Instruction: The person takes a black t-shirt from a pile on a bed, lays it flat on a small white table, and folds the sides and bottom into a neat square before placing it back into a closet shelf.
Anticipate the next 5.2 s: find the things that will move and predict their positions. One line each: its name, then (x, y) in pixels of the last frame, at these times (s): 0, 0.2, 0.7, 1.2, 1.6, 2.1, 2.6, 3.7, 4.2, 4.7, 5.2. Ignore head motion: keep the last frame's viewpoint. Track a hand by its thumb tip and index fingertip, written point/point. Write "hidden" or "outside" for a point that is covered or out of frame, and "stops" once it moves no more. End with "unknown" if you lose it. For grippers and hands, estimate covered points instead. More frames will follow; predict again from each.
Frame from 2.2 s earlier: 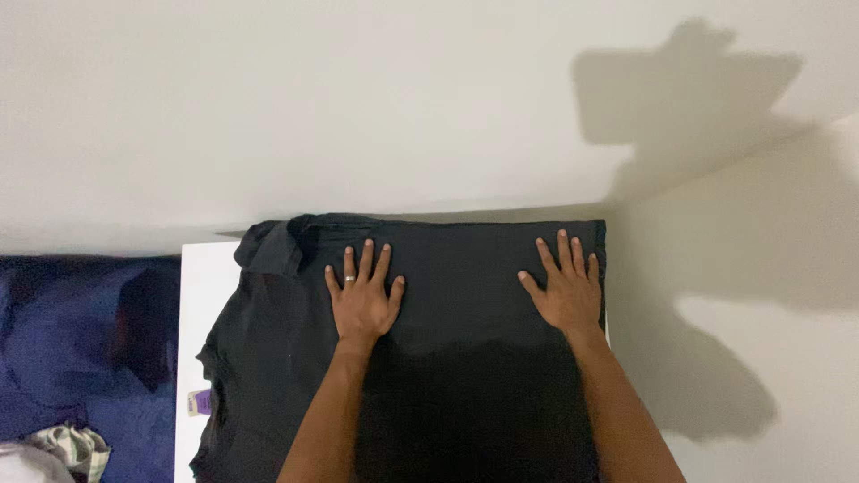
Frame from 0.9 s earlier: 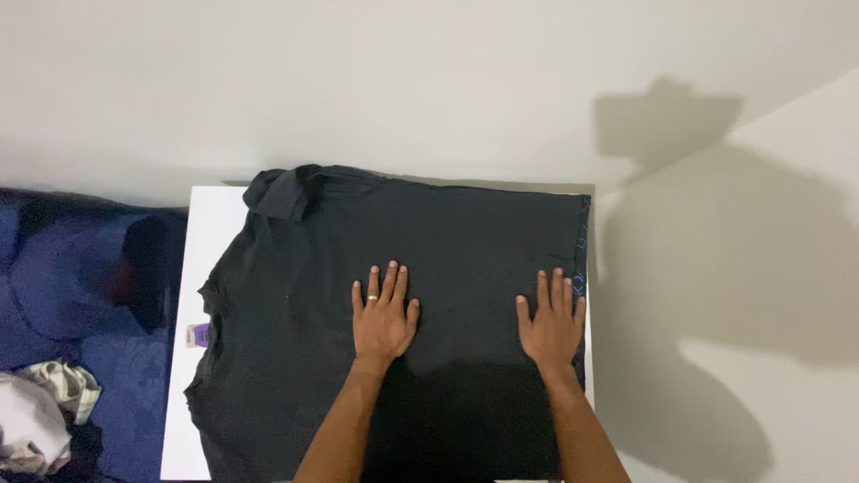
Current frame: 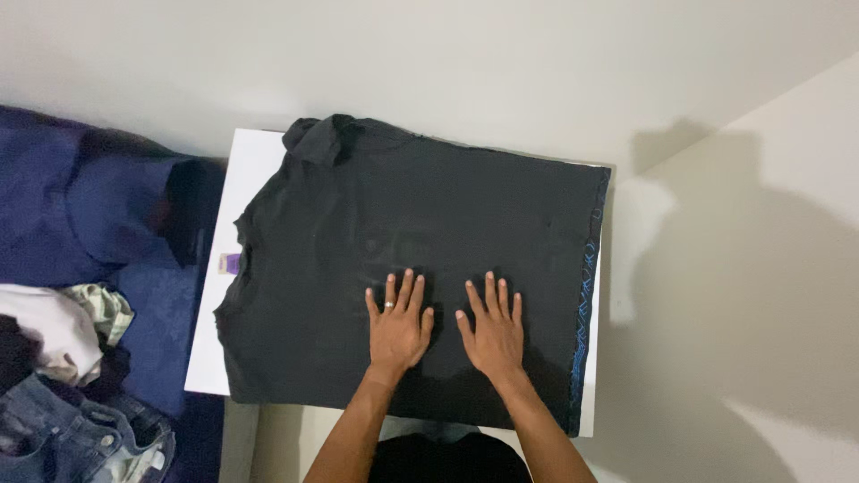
black t-shirt: (416, 279) (423, 263) (441, 212) (510, 194) (527, 198) (516, 220) (490, 247) (482, 261) (482, 265) (483, 248) (470, 209)
left hand: (429, 307)/(418, 278) (422, 318)/(411, 288) (403, 322)/(398, 288) (403, 320)/(392, 288) (410, 318)/(390, 288) (417, 298)/(394, 269) (428, 227)/(411, 200) (427, 217)/(413, 190) (451, 324)/(444, 293) (443, 343)/(438, 311) (433, 359)/(436, 339)
right hand: (459, 313)/(471, 284) (457, 325)/(471, 295) (475, 323)/(492, 294) (579, 337)/(607, 310) (591, 328)/(621, 301) (586, 300)/(615, 276) (577, 261)/(601, 238) (571, 261)/(594, 236) (520, 345)/(533, 315) (510, 347)/(523, 317) (519, 365)/(523, 329)

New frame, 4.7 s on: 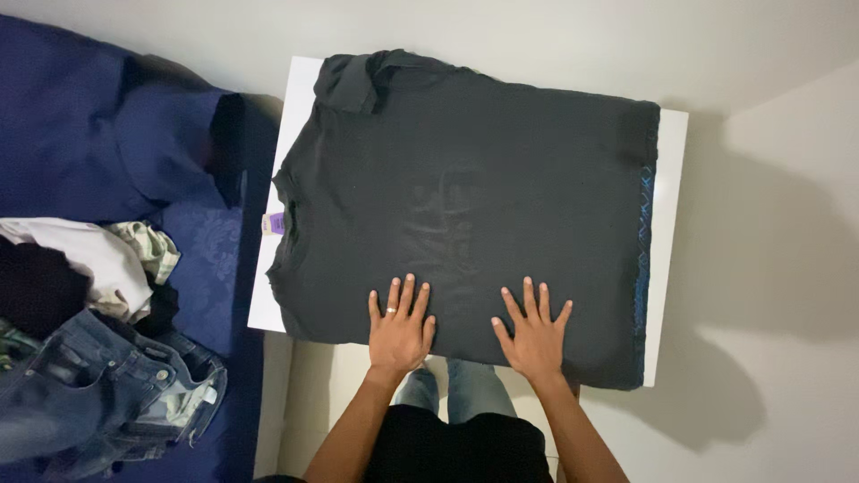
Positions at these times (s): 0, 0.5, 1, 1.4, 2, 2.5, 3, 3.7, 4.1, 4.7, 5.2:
black t-shirt: (467, 221) (452, 182) (419, 166) (420, 174) (399, 168) (443, 175) (467, 207) (468, 240) (467, 253) (478, 250) (465, 250)
left hand: (430, 317)/(423, 286) (421, 334)/(423, 314) (416, 309)/(419, 294) (414, 305)/(423, 289) (434, 316)/(392, 300) (399, 344)/(390, 321) (366, 340)/(352, 318) (325, 255)/(323, 241) (349, 247)/(343, 235) (469, 323)/(458, 289) (458, 326)/(447, 291)
right hand: (496, 318)/(507, 289) (505, 335)/(508, 300) (507, 309)/(502, 281) (514, 313)/(503, 280) (507, 310)/(509, 304) (551, 321)/(546, 313) (586, 325)/(584, 320) (575, 307)/(583, 310) (569, 292)/(572, 284) (480, 335)/(480, 304) (526, 324)/(531, 297)

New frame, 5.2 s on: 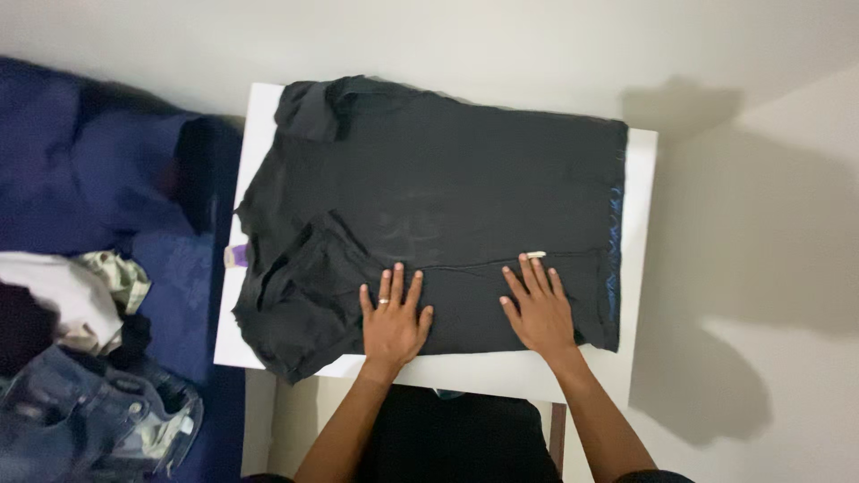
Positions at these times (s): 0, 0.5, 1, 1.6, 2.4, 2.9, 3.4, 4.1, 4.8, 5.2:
black t-shirt: (432, 228) (424, 217) (425, 220) (413, 227) (401, 223) (386, 199) (361, 185) (331, 172) (276, 151) (244, 153)
left hand: (429, 307)/(416, 273) (429, 296)/(411, 264) (431, 298)/(408, 269) (410, 285)/(403, 276) (394, 280)/(385, 259) (410, 310)/(404, 276) (367, 319)/(371, 285) (323, 305)/(307, 273) (226, 311)/(207, 309) (171, 292)/(170, 288)
right hand: (502, 298)/(507, 270) (592, 290)/(623, 270) (597, 297)/(616, 296) (611, 311)/(621, 301) (602, 305)/(605, 286) (499, 265)/(502, 242) (470, 260)/(495, 223) (358, 284)/(353, 246) (201, 283)/(186, 283) (170, 240)/(172, 220)

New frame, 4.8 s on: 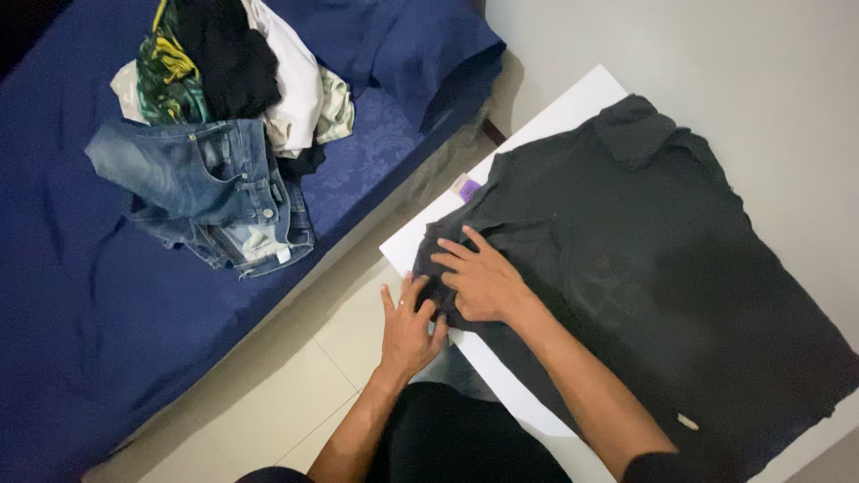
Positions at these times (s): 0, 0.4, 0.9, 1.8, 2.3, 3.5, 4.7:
black t-shirt: (631, 295) (625, 285) (644, 297) (628, 295) (611, 312) (618, 340) (585, 351)
left hand: (442, 319)/(434, 305) (440, 279)/(436, 271) (443, 279)/(436, 268) (437, 276)/(428, 261) (538, 245)/(557, 217) (546, 228)/(569, 209) (496, 310)/(507, 278)
right hand: (462, 294)/(450, 280) (492, 258)/(508, 249) (558, 244)/(557, 233) (584, 224)/(602, 204) (573, 275)/(584, 270) (592, 287)/(606, 270) (576, 437)/(603, 418)

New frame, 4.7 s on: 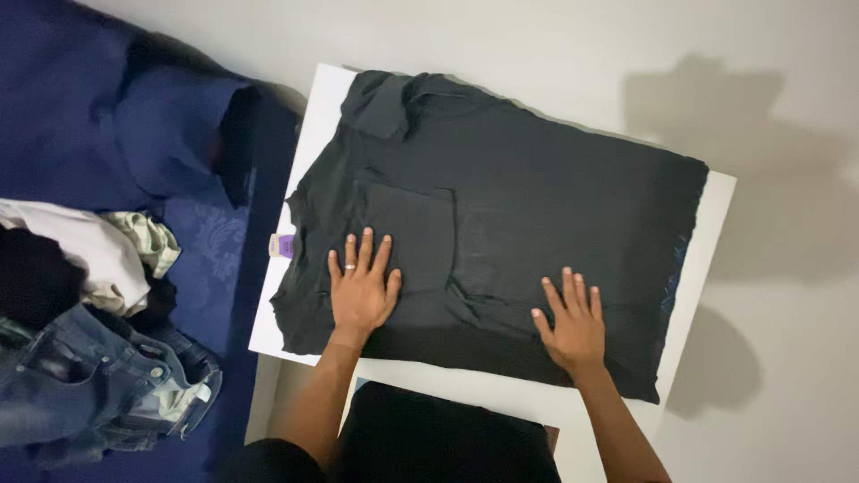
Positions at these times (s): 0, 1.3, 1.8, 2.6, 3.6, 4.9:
black t-shirt: (490, 241) (517, 225) (517, 201) (514, 190) (521, 192) (528, 219)
left hand: (396, 271)/(386, 238) (379, 195)/(378, 183) (369, 275)/(376, 260) (353, 267)/(353, 254) (401, 241)/(397, 216) (439, 155)/(422, 128)
right hand: (534, 308)/(546, 277) (473, 215)/(482, 208) (470, 272)/(452, 256) (459, 269)/(459, 267) (427, 265)/(414, 241) (544, 184)/(557, 161)

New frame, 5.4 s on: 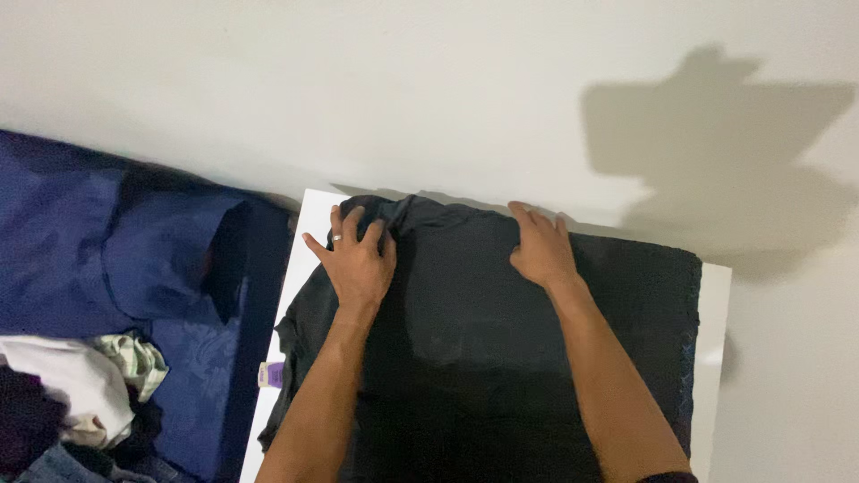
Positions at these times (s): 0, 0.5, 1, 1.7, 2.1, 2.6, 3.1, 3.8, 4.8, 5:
black t-shirt: (483, 356) (479, 351) (478, 365) (491, 365) (484, 362) (483, 361) (492, 358) (491, 353) (467, 348) (452, 349)
left hand: (389, 238)/(381, 225) (314, 265)/(312, 246) (287, 362)/(286, 347) (480, 355)/(473, 320) (519, 328)/(507, 291) (504, 316)/(491, 281) (519, 320)/(500, 280) (506, 350)/(494, 308) (287, 340)/(279, 334) (288, 374)/(269, 351)
right hand: (522, 249)/(519, 205) (579, 278)/(579, 255) (599, 398)/(603, 383) (544, 368)/(552, 339) (518, 336)/(524, 301) (614, 330)/(649, 307) (637, 346)/(679, 323) (526, 345)/(542, 310) (346, 383)/(356, 342) (348, 379)/(353, 364)

